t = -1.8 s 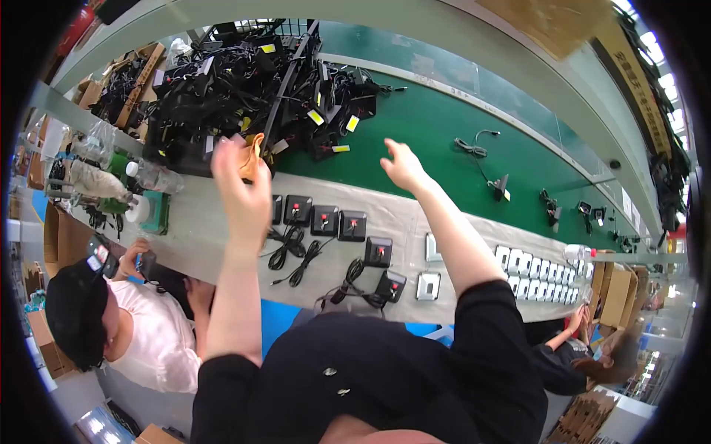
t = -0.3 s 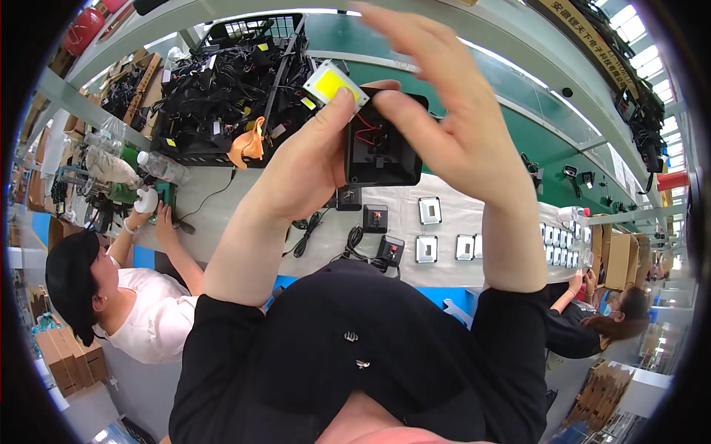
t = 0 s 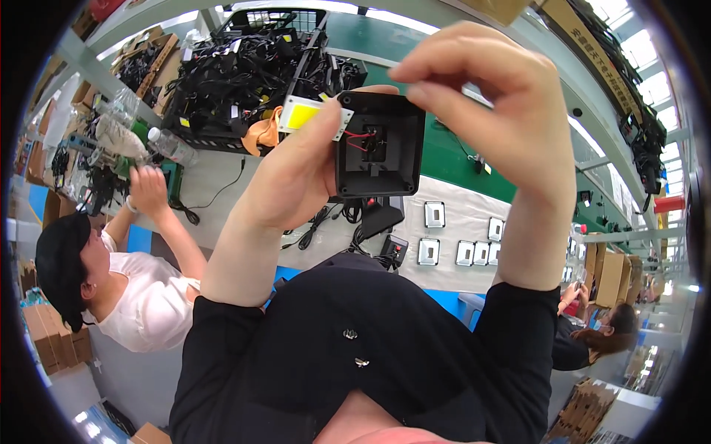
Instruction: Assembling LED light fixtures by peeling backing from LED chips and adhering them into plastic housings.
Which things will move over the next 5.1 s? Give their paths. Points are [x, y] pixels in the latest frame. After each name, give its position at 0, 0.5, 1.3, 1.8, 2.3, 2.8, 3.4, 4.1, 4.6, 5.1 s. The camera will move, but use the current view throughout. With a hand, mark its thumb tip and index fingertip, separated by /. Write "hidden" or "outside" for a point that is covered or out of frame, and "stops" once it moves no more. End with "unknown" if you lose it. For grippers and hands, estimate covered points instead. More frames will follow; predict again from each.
black twin-head LED lamp with cable: [379, 144] [371, 158] [346, 118] [365, 123] [357, 132] [358, 134] [333, 136] [350, 153] [348, 144] [355, 153]
left hand: [329, 96]/[388, 99] [360, 173]/[374, 101] [332, 111]/[328, 81] [349, 190]/[340, 77] [337, 200]/[328, 86] [343, 202]/[329, 87] [303, 176]/[290, 77] [315, 200]/[332, 82] [323, 197]/[324, 92] [326, 200]/[336, 104]
right hand: [431, 88]/[404, 68] [361, 71]/[352, 48] [412, 190]/[397, 160] [369, 177]/[361, 140] [352, 196]/[341, 155] [351, 188]/[344, 153] [370, 209]/[359, 180] [379, 203]/[379, 172] [340, 198]/[337, 167] [356, 207]/[351, 178]

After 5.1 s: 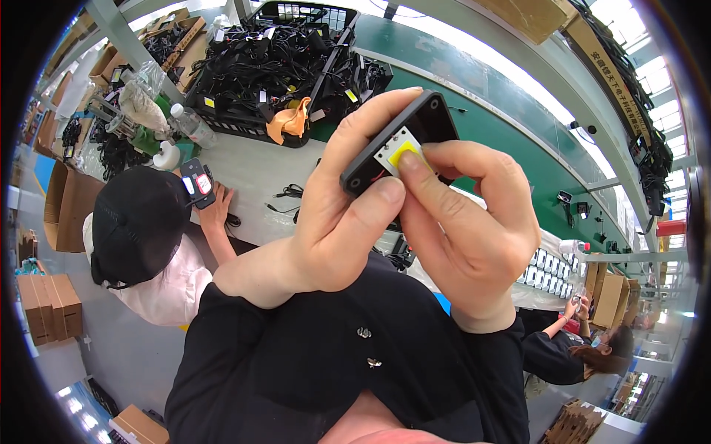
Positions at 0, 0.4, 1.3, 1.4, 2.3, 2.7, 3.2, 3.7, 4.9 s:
black twin-head LED lamp with cable: [399, 144] [373, 130] [419, 140] [409, 131] [416, 128] [406, 118] [383, 124] [401, 108] [458, 139]
left hand: [392, 177]/[405, 93] [364, 127]/[369, 70] [411, 133]/[412, 102] [408, 127]/[400, 97] [411, 130]/[418, 74] [402, 101]/[413, 90] [389, 114]/[391, 93] [412, 73]/[420, 63] [437, 155]/[436, 132]
right hand: [407, 191]/[415, 160] [399, 184]/[400, 147] [425, 140]/[435, 114] [420, 135]/[428, 112] [434, 125]/[432, 97] [412, 117]/[413, 82] [391, 121]/[405, 64] [444, 116]/[413, 69] [473, 126]/[465, 101]

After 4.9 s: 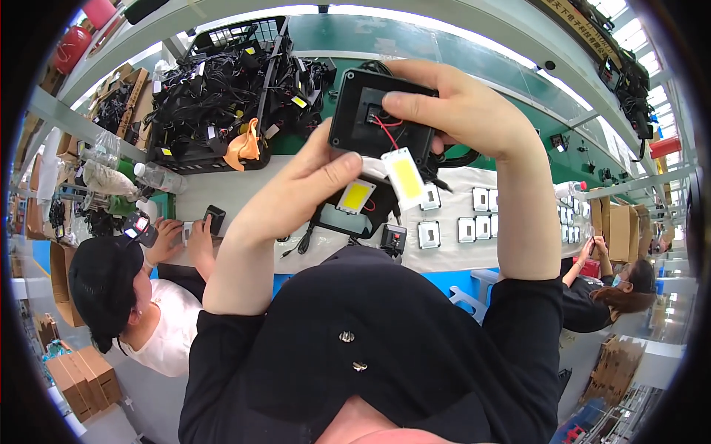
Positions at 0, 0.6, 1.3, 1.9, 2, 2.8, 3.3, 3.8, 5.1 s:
black twin-head LED lamp with cable: [381, 122] [357, 145] [318, 134] [329, 162] [335, 158] [358, 183] [348, 178] [342, 170] [183, 112]
left hand: [357, 149]/[361, 121] [323, 168]/[323, 88] [323, 133]/[308, 98] [348, 160]/[335, 123] [353, 159]/[343, 123] [355, 226]/[362, 134] [336, 193]/[332, 124] [342, 181]/[316, 137] [190, 111]/[165, 102]
right hand: [385, 104]/[382, 78] [357, 113]/[356, 66] [362, 188]/[375, 165] [408, 219]/[389, 195] [407, 222]/[389, 195] [371, 200]/[358, 183] [368, 216]/[350, 175] [355, 164]/[348, 136] [357, 128]/[348, 117]

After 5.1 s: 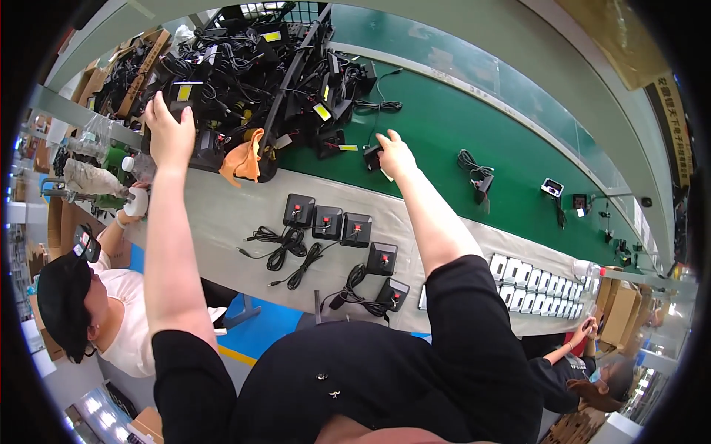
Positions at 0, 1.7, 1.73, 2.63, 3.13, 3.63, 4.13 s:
black twin-head LED lamp with cable: [185, 98] [164, 114] stops
black LED lamp housing with yellow chip and cable: [374, 158] [347, 327] [344, 331] [357, 415] [325, 415] [324, 396] [307, 383]
left hand: [186, 106]/[157, 92] [315, 327]/[327, 224] [317, 327]/[325, 230] outside/[315, 351] [300, 402]/[295, 379] [308, 428]/[294, 344] [274, 376]/[261, 328]
right hand: [385, 153]/[379, 136] [391, 389]/[400, 395] [389, 391]/[397, 398] [350, 391]/[330, 424] [324, 433]/[311, 422] [358, 411]/[325, 409] [359, 403]/[346, 412]

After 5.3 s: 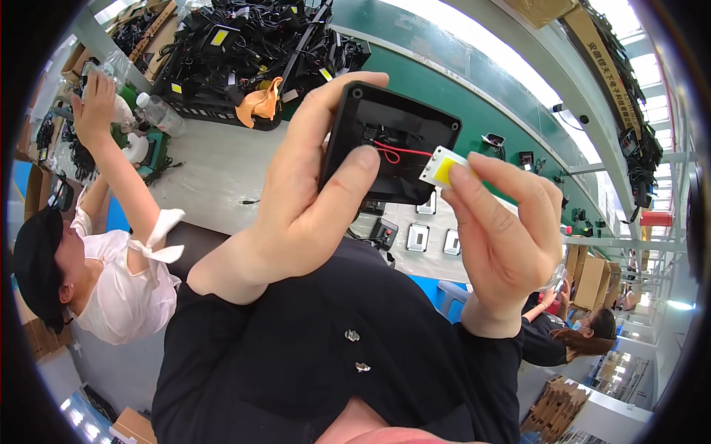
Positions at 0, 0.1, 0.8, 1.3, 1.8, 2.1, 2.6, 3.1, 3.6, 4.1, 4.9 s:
black LED lamp housing with yellow chip and cable: [391, 144] [392, 148] [406, 171] [418, 173] [415, 181] [409, 176] [403, 152] [410, 141] [218, 35] [225, 47] [225, 47]
black LED lamp housing with yellow chip and cable: hidden hidden hidden hidden hidden hidden hidden hidden [396, 115] [404, 108] [466, 161]
left hand: [376, 156]/[376, 72] [385, 154]/[384, 79] [401, 170]/[406, 112] [384, 189]/[416, 123] [362, 212]/[407, 119] [376, 215]/[404, 117] [386, 151]/[393, 93] [391, 124]/[396, 99] [225, 12]/[201, 7] [375, 127]/[364, 89] [448, 119]/[462, 116]
right hand: [456, 198]/[463, 170] [451, 205]/[462, 177] [463, 214]/[475, 185] [441, 219]/[443, 196] [426, 217]/[422, 181] [428, 207]/[417, 177] [421, 157]/[414, 125] [420, 159]/[420, 125] [394, 130]/[409, 114] [406, 82]/[404, 91] [502, 161]/[496, 139]

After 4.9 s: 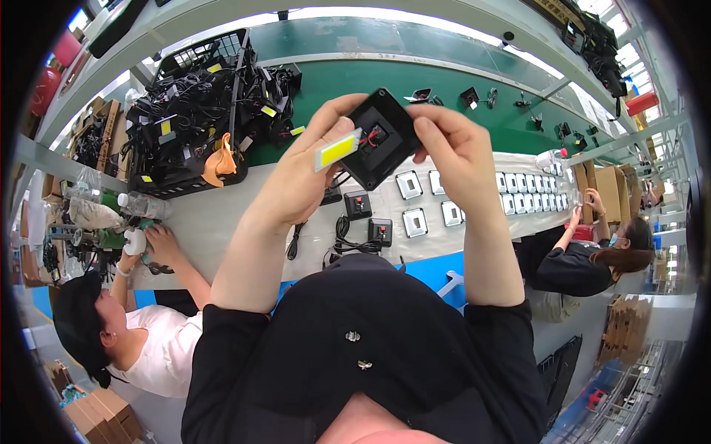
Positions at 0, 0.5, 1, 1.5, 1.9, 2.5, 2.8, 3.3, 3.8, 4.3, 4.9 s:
black LED lamp housing with yellow chip and cable: [377, 139] [379, 129] [435, 162] [457, 170] [442, 169] [463, 179] [464, 155] [476, 157] [502, 170] [465, 168] [465, 170]
left hand: [342, 110]/[364, 98] [329, 121]/[350, 117] [399, 144]/[402, 118] [430, 154]/[425, 112] [430, 158]/[424, 117] [451, 209]/[436, 134] [462, 191]/[432, 114] [463, 156]/[452, 109] [479, 186]/[452, 115] [444, 171]/[435, 130] [446, 167]/[446, 140]
right hand: [420, 120]/[408, 102] [395, 152]/[400, 97] [471, 185]/[464, 174] [495, 195]/[489, 176] [496, 195]/[491, 176] [492, 165]/[490, 148] [491, 193]/[500, 172] [486, 191]/[501, 170] [479, 192]/[491, 166] [467, 179]/[464, 166] [450, 164]/[438, 160]

